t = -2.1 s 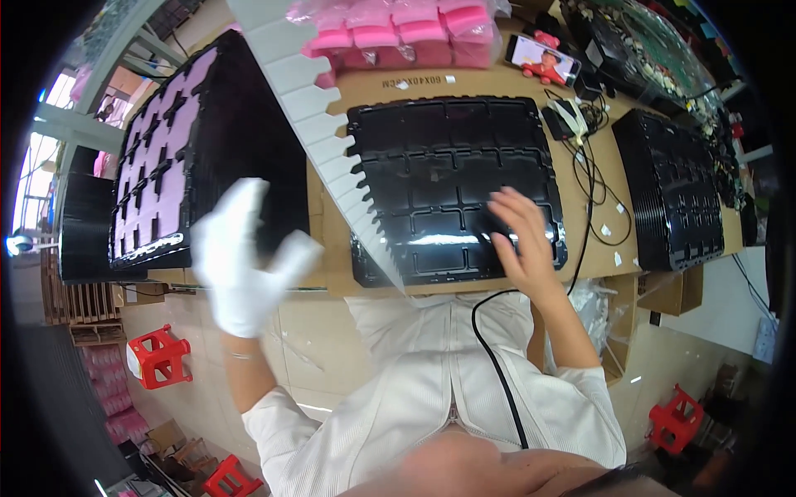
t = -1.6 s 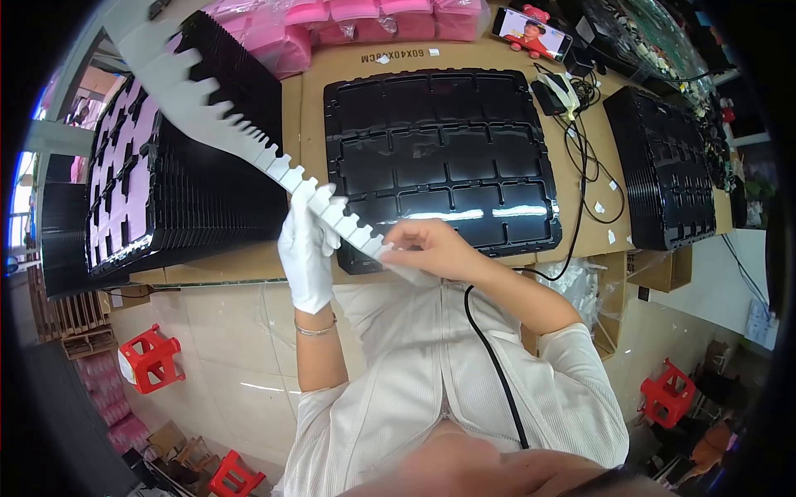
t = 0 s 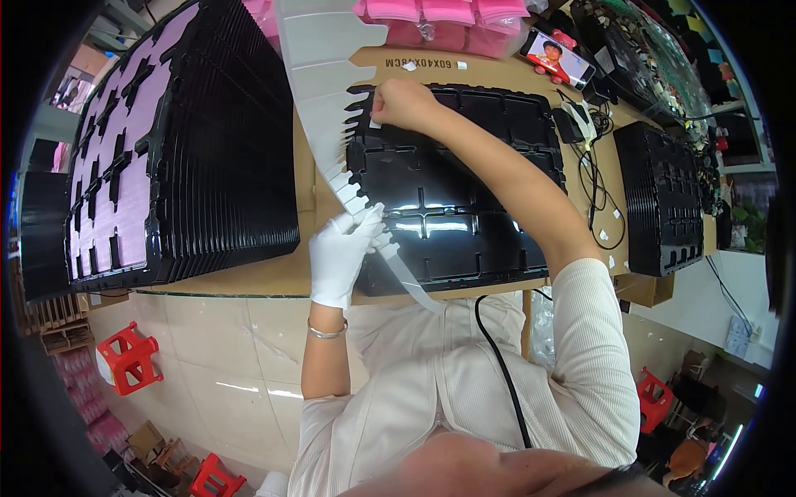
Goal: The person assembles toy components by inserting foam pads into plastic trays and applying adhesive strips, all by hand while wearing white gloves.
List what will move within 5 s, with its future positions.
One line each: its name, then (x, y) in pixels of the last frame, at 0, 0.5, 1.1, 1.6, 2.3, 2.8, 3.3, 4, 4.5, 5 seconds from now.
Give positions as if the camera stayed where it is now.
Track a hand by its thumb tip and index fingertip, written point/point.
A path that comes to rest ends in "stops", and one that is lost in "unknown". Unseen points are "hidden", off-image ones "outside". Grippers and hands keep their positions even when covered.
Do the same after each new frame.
long white strip of adhesive tabs: (328, 137) (273, 144) (291, 139) (290, 145) (433, 59) (438, 20) (447, 15) (478, 24) (396, 156) (212, 219)
small white adhesive tab: hidden (404, 236) (517, 127) (518, 124) hidden hidden hidden hidden hidden hidden
small white adhesive tab: hidden hidden hidden hidden hidden hidden hidden hidden (512, 147) (410, 260)
left hand: (378, 210)/(376, 210) (371, 202)/(372, 195) (391, 202)/(391, 200) (391, 205)/(390, 205) (468, 137)/(472, 156) (500, 99)/(499, 104) (500, 94)/(500, 98) (530, 95)/(529, 101) (514, 113)/(511, 119) (362, 276)/(360, 270)
right hand: (377, 120)/(382, 113) (418, 205)/(411, 200) (523, 120)/(524, 119) (524, 118)/(525, 117) (519, 202)/(523, 193) (531, 143)/(527, 130) (528, 139)/(516, 122) (528, 131)/(531, 129) (520, 148)/(517, 142) (419, 257)/(419, 255)

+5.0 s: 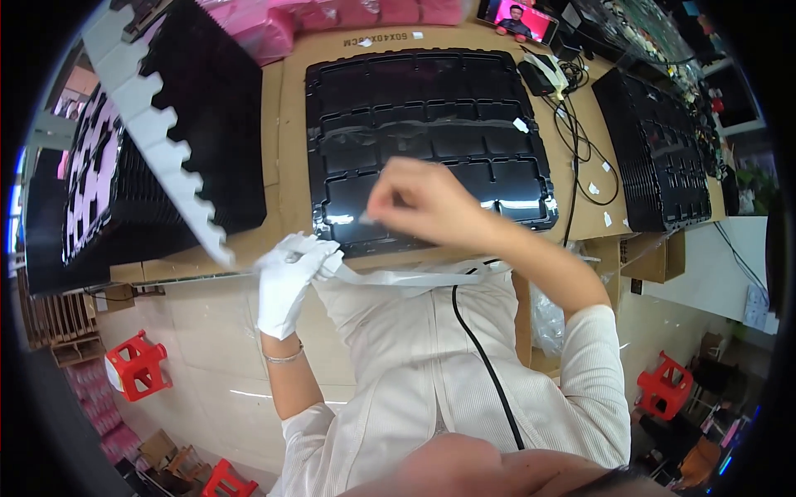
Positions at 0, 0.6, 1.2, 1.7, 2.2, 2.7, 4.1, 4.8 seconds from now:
long white strip of adhesive tabs: (180, 186) (274, 157) (301, 154) (343, 89) (380, 120) (366, 130) (335, 83) (335, 83)
pink foam sheet with cross cutouts: hidden hidden hidden hidden hidden hidden outside (361, 33)
small white adhesive tab: (368, 217) (353, 202) hidden hidden hidden hidden hidden hidden
small white adhesive tab: hidden hidden hidden (443, 240) (525, 187) (524, 187) (517, 189) (517, 189)
left hand: (325, 241)/(325, 236) (335, 233)/(336, 225) (353, 234)/(344, 214) (419, 197)/(410, 190) (430, 199)/(426, 202) (431, 204)/(426, 202) (312, 119)/(312, 105) (298, 94)/(297, 80)
right hand: (378, 213)/(378, 212) (354, 195)/(360, 188) (394, 223)/(385, 226) (448, 247)/(453, 244) (524, 181)/(528, 178) (523, 180)/(529, 175) outside (463, 35)/(499, 11)

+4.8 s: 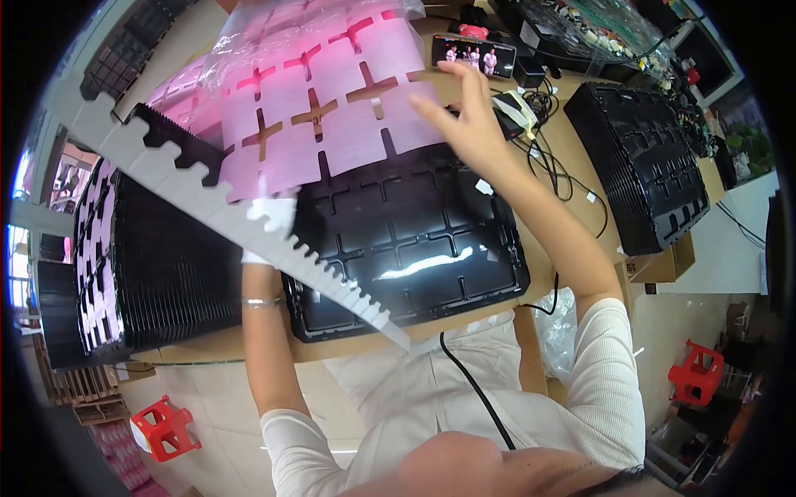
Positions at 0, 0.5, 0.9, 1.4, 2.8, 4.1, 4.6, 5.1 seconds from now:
pink foam sheet with cross cutouts: (323, 109) (373, 151) (382, 158) (385, 158) (387, 165) (392, 214) (393, 203) (395, 212)
left hand: (275, 183)/(273, 166) (281, 210)/(283, 207) (303, 211)/(298, 195) (302, 213)/(304, 201) (281, 191)/(285, 186) (319, 288)/(300, 271) (329, 192)/(321, 164) (332, 271)/(336, 247)
right hand: (410, 105)/(445, 64) (471, 152)/(461, 145) (489, 181)/(476, 167) (484, 180)/(481, 172) (494, 188)/(495, 178) (491, 266)/(490, 240) (439, 156)/(437, 137) (490, 245)/(479, 226)

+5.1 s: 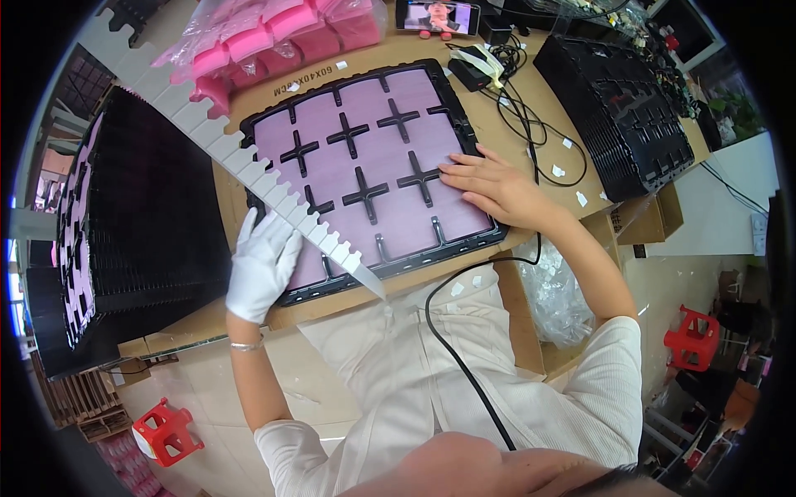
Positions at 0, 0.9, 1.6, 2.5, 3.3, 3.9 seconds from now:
long white strip of adhesive tabs: (246, 168) (246, 168) (246, 168) (246, 168) (221, 172) (207, 196)
black plastic tray: (363, 174) (363, 173) (72, 218) (66, 240) (74, 235) (74, 235)
pink foam sheet with cross cutouts: (358, 168) (360, 169) (67, 213) (60, 239) (71, 237) (71, 237)
left hand: (301, 239)/(303, 214) (271, 260)/(249, 257) (43, 336)/(42, 327) (101, 264)/(91, 231) (306, 218)/(303, 215) (276, 237)/(277, 230)
right hand: (463, 196)/(450, 179) (491, 204)/(475, 163) (502, 191)/(494, 156) (474, 210)/(448, 163) (348, 249)/(349, 243) (341, 232)/(340, 225)

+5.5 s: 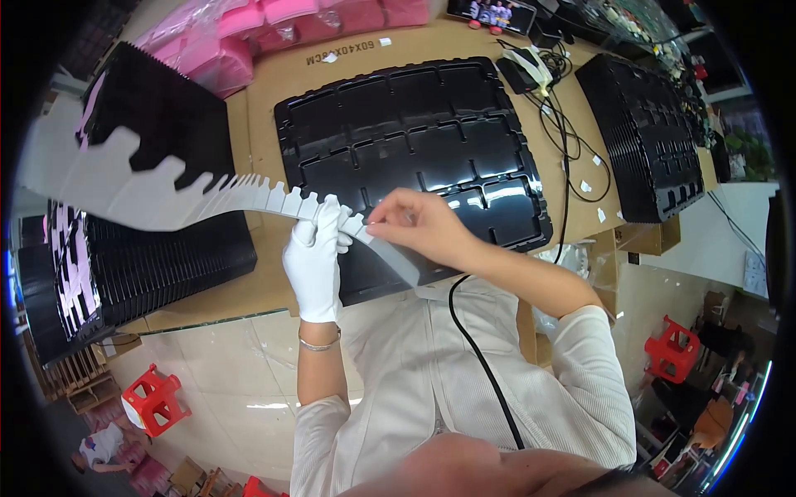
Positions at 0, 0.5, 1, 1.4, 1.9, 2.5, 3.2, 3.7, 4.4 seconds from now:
long white strip of adhesive tabs: (236, 196) (225, 179) (235, 206) (239, 213) (240, 203) (254, 203) (261, 232) (233, 223) (212, 223)
small white adhesive tab: (366, 234) (470, 95) (468, 94) (468, 97) hidden hidden hidden hidden hidden
small white adhesive tab: hidden hidden hidden hidden (357, 263) (344, 239) hidden hidden hidden
left hand: (329, 205)/(334, 203) (344, 209)/(351, 216) (348, 214)/(353, 220) (341, 214)/(346, 221) (334, 242)/(332, 233) (325, 256)/(323, 260) (305, 261)/(313, 258) (310, 290)/(315, 278) (316, 269)/(324, 258)
right hand: (374, 233)/(371, 225) (474, 91)/(477, 89) (470, 86)/(476, 83) (472, 100)/(472, 99) (365, 263)/(365, 254) (345, 231)/(349, 225) (362, 290)/(355, 291) (376, 277)/(364, 273) (372, 258)/(349, 254)

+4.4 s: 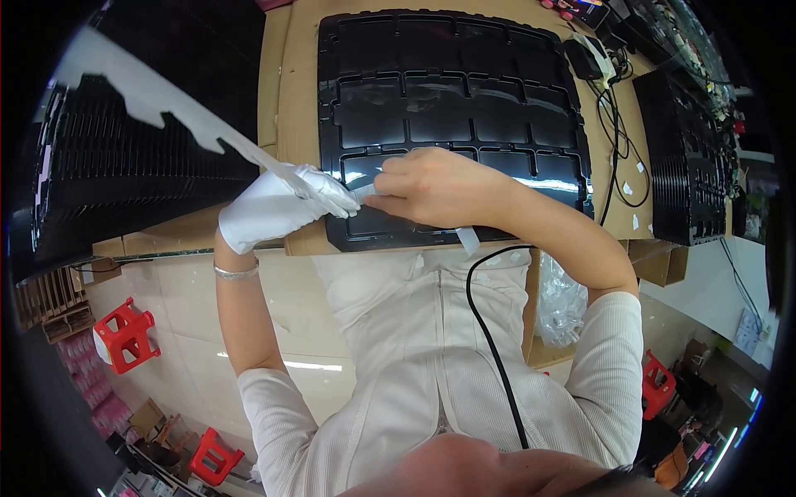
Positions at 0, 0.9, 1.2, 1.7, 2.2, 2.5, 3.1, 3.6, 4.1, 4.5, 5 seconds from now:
long white strip of adhesive tabs: (218, 130) (218, 116) (318, 96) (227, 115) (268, 81) (279, 85) (379, 77) (366, 91) (376, 83) (378, 62) (219, 165)
small white adhesive tab: hidden hidden hidden hidden hidden (425, 208) (539, 219) (546, 177) (545, 175) (550, 182) (550, 182)
left hand: (328, 203)/(341, 192) (333, 205)/(336, 193) (343, 159)/(340, 155) (333, 203)/(334, 192) (334, 160)/(337, 150) (401, 180)/(401, 164) (477, 194)/(474, 187) (462, 201)/(459, 194) (471, 201)/(467, 194) (467, 204)/(469, 198) (364, 273)/(369, 271)
right hand: (396, 204)/(371, 194) (388, 207)/(354, 196) (390, 204)/(357, 196) (387, 201)/(346, 196) (375, 220)/(376, 180) (432, 220)/(436, 211) (533, 218)/(538, 211) (548, 171)/(553, 169) (547, 170)/(551, 170) (578, 208)/(581, 208) (589, 305)/(600, 292)

